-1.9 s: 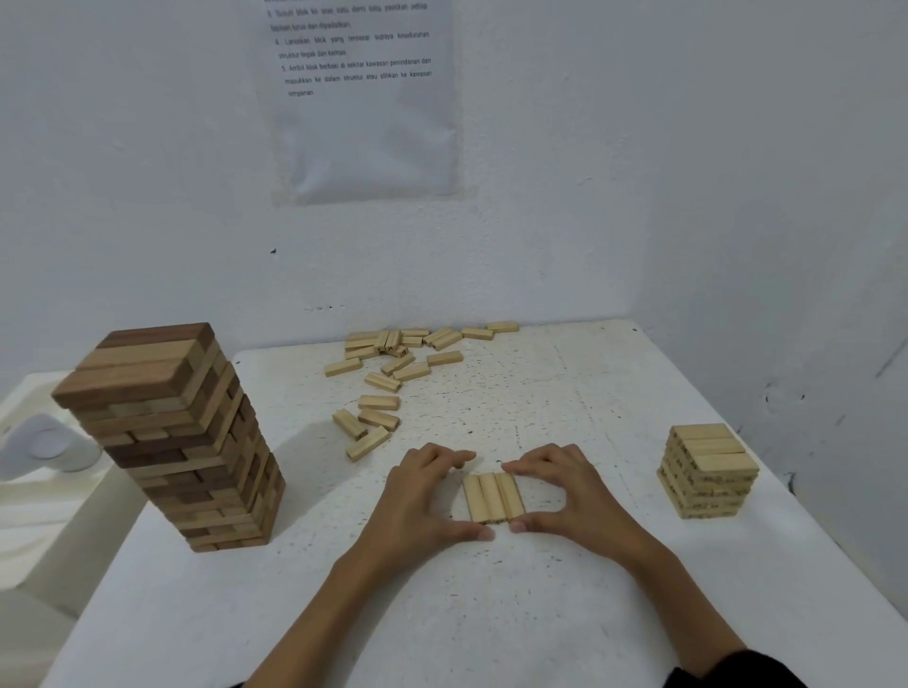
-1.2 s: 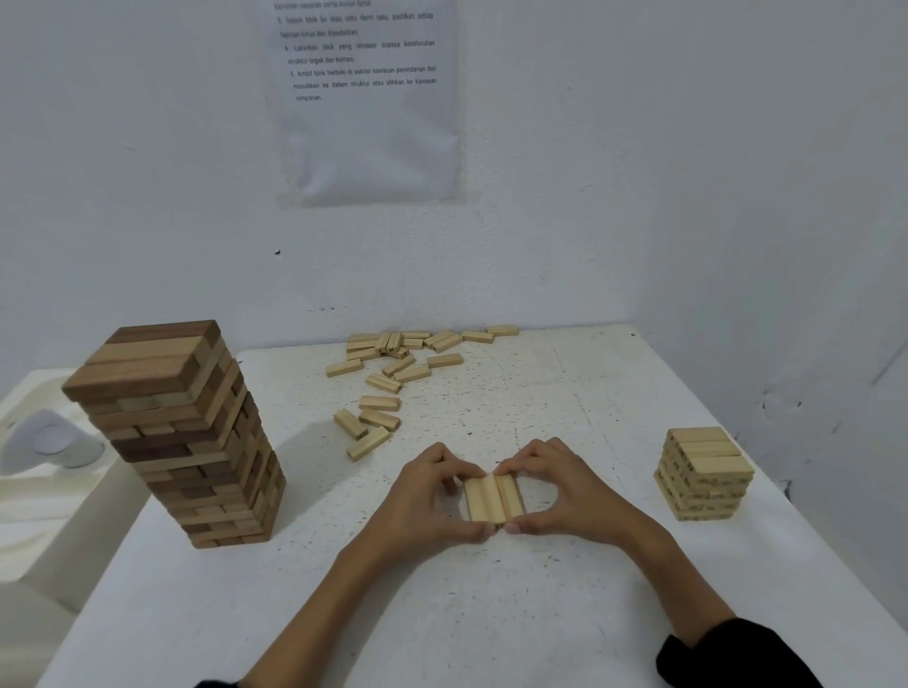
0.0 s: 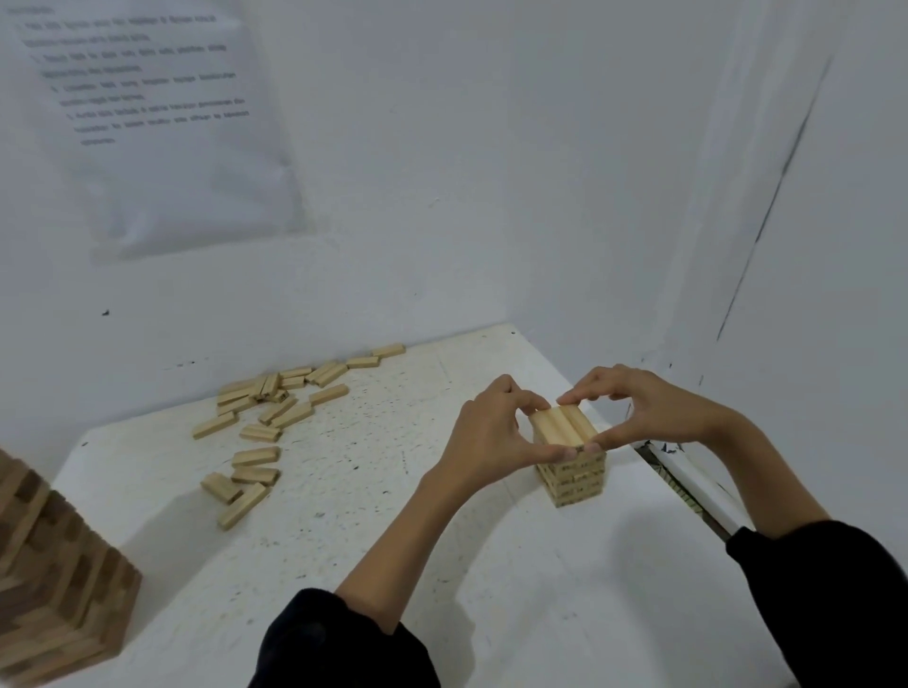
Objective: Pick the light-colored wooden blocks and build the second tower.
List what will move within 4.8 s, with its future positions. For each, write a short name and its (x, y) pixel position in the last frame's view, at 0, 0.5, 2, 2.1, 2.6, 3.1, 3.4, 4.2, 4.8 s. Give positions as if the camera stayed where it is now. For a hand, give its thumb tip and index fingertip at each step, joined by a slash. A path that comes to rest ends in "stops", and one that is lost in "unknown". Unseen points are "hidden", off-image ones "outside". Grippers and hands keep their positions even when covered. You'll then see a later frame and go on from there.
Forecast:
pair of light wooden blocks: (233, 498) (233, 498) (232, 496) (235, 500) (234, 498) (300, 515) (312, 545) (315, 536) (304, 536)
light wooden block: (255, 475) (255, 475) (252, 474) (266, 468) (345, 484) (388, 512) (390, 521) (371, 543) (330, 550)
left hand: (580, 451)/(553, 401) (584, 456)/(557, 408) (245, 496)/(208, 475) (250, 498)/(217, 471) (253, 501)/(248, 484) (313, 522)/(305, 502) (343, 547)/(330, 527) (309, 513)/(325, 525) (339, 559)/(315, 486)
right hand: (580, 444)/(553, 399) (586, 451)/(559, 403) (265, 486)/(252, 470) (276, 478)/(268, 463) (359, 503)/(351, 489) (406, 523)/(393, 511) (385, 550)/(395, 522) (381, 537)/(366, 515) (375, 525)/(362, 495)

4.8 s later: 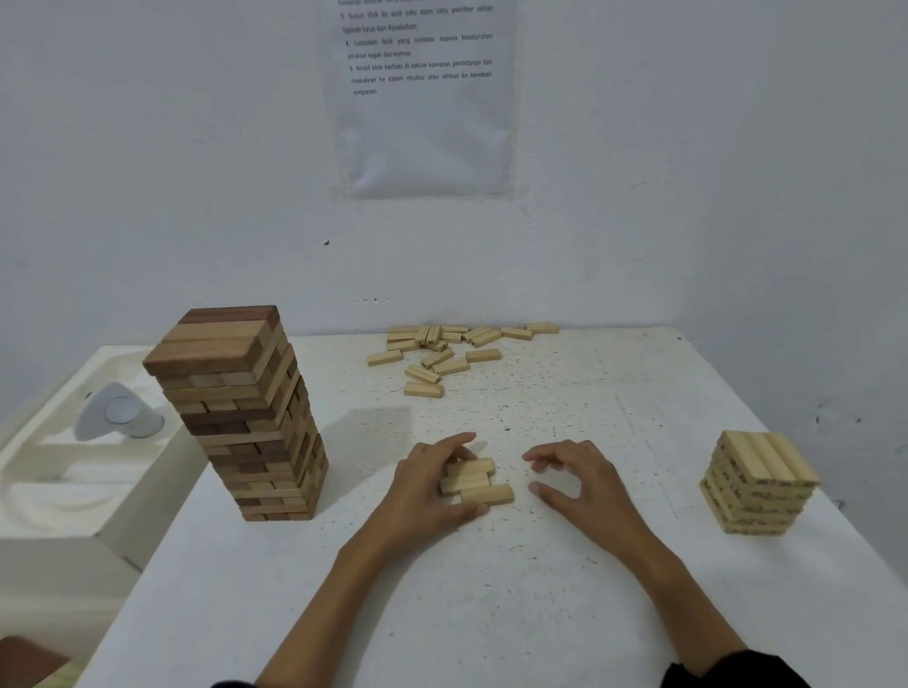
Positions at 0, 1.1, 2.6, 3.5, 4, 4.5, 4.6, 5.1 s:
pair of light wooden blocks: (467, 475) (480, 474) (505, 469) (774, 432) (767, 441) stops
light wooden block: (487, 495) (483, 497) (509, 490) (790, 454) (783, 461) stops
left hand: (491, 505)/(481, 434) (483, 517)/(472, 443) (507, 503)/(503, 453) (780, 463)/(762, 407) (777, 477)/(754, 415) (771, 476)/(745, 404) (750, 460)/(727, 392) (504, 359)/(497, 337)
right hand: (526, 486)/(524, 455) (491, 519)/(486, 448) (515, 504)/(498, 449) (796, 473)/(771, 396) (791, 478)/(771, 401) (792, 459)/(767, 395) (762, 439)/(750, 386) (537, 362)/(537, 333)

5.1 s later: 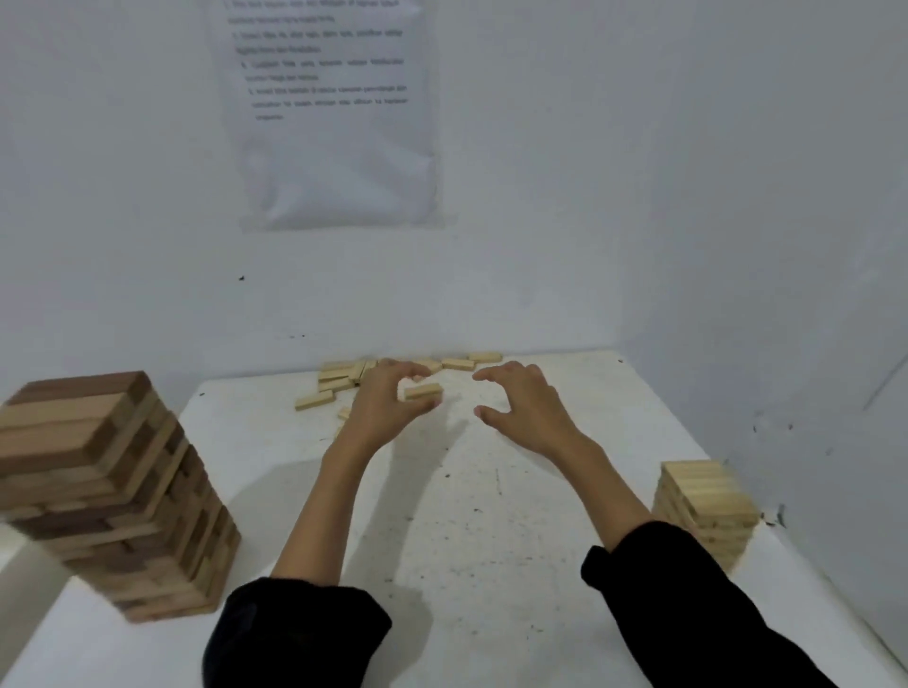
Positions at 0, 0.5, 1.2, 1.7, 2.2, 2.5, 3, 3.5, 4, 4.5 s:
pair of light wooden blocks: hidden (411, 406) (432, 419) (470, 447) (465, 520) (465, 555) (485, 560) (468, 552) (466, 556) (514, 498)
light wooden block: (373, 396) (373, 396) (373, 396) (407, 400) (421, 501) (439, 554) (431, 560) (436, 558) (435, 562) (483, 505)
left hand: (440, 399)/(432, 374) (358, 391)/(358, 384) (385, 395)/(353, 369) (411, 405)/(407, 391) (428, 508)/(430, 487) (447, 553)/(442, 547) (455, 608)/(465, 520) (464, 603)/(462, 515) (456, 596)/(453, 529) (508, 548)/(501, 476)
right hand: (474, 402)/(474, 369) (424, 404)/(415, 374) (420, 418)/(420, 398) (463, 450)/(462, 424) (474, 516)/(456, 497) (476, 544)/(456, 510) (508, 618)/(507, 519) (462, 594)/(464, 515) (457, 599)/(451, 527) (513, 544)/(501, 478)

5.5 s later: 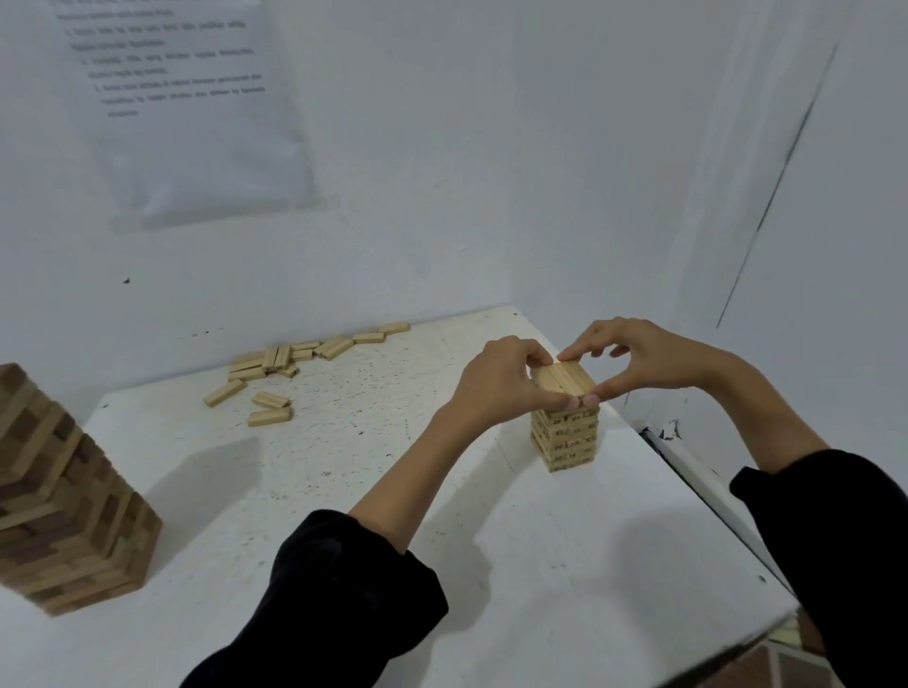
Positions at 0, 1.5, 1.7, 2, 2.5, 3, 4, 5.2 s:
light wooden block: (369, 338) (369, 338) (369, 338) (364, 337) (377, 361) (417, 426) (365, 485) (359, 490)
pair of light wooden blocks: (335, 346) (335, 346) (335, 346) (340, 346) (340, 347) (354, 358) (352, 469) (357, 471)
left hand: (580, 398)/(552, 359) (355, 373)/(349, 362) (341, 368)/(334, 350) (341, 364)/(336, 341) (338, 357)/(344, 345) (352, 358)/(357, 353) (360, 503)/(347, 430) (354, 499)/(338, 429)
right hand: (580, 399)/(554, 358) (376, 384)/(375, 360) (370, 378)/(372, 350) (361, 351)/(368, 325) (369, 362)/(379, 353) (409, 440)/(416, 421) (362, 495)/(370, 444) (360, 507)/(356, 435)

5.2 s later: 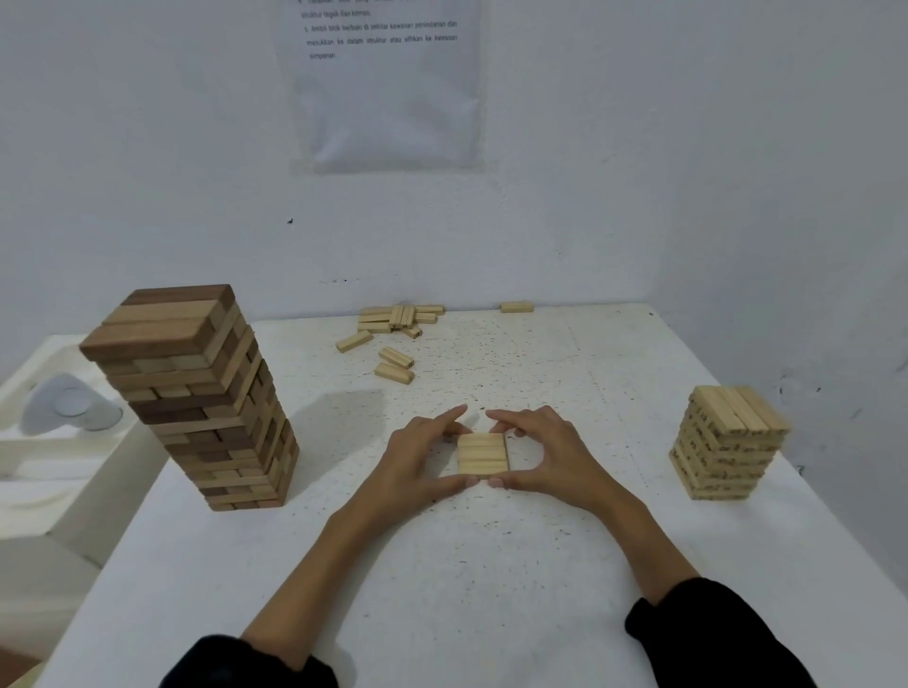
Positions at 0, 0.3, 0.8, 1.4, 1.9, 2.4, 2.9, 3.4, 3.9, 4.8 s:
light wooden block: (484, 467) (493, 457) (629, 372) (752, 402) (755, 412) stops
pair of light wooden blocks: (482, 447) (491, 436) (620, 350) (737, 382) (738, 395) stops
light wooden block: (516, 306) (516, 306) (516, 306) (516, 306) (516, 306) (516, 306) (516, 306) (516, 306) (509, 308) (504, 380)
left hand: (480, 475)/(468, 401) (489, 469)/(484, 397) (622, 390)/(612, 339) (748, 414)/(732, 371) (754, 427)/(733, 381) (698, 340)/(683, 329) (502, 340)/(501, 332) (435, 346)/(429, 325) (415, 325)/(407, 310) (422, 328)/(409, 316)
right hand: (482, 484)/(484, 411) (498, 471)/(492, 402) (635, 388)/(623, 323) (763, 419)/(745, 371) (766, 427)/(741, 380) (739, 344)/(719, 321) (523, 355)/(515, 337) (496, 340)/(507, 318) (497, 310)/(524, 305) (498, 396)/(489, 378)

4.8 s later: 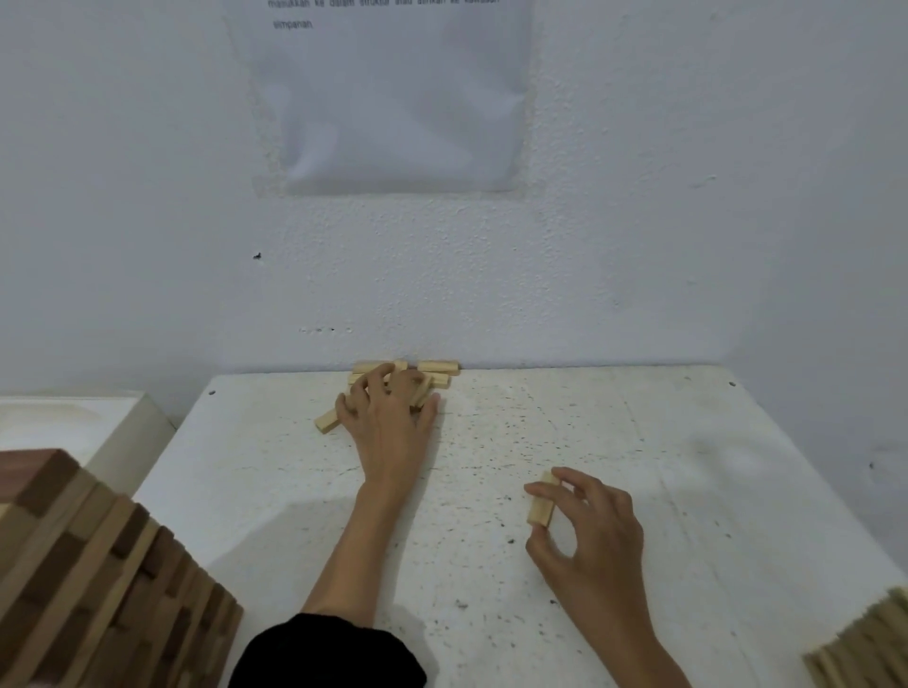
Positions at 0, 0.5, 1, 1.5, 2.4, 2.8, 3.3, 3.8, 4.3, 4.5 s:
light wooden block: (545, 499) (541, 498) (544, 499) (545, 562) (548, 679) (561, 675) (553, 661) (545, 671) (551, 684) (550, 684)
pair of light wooden blocks: (417, 389) (417, 389) (492, 445) (474, 540) (496, 659) (499, 685) (503, 669) (504, 664) (510, 681) (509, 681)
left hand: (430, 395)/(413, 377) (423, 392)/(423, 383) (505, 460)/(504, 435) (484, 568)/(489, 533) outside/(504, 585) outside/(510, 590) outside/(509, 610) outside/(511, 609) stops
right hand: (536, 528)/(522, 490) (531, 525)/(517, 488) (529, 517)/(533, 468) (530, 584)/(545, 520) outside/(515, 620) outside/(511, 610) outside/(538, 595) outside/(533, 640) outside/(531, 626) outside/(516, 611)

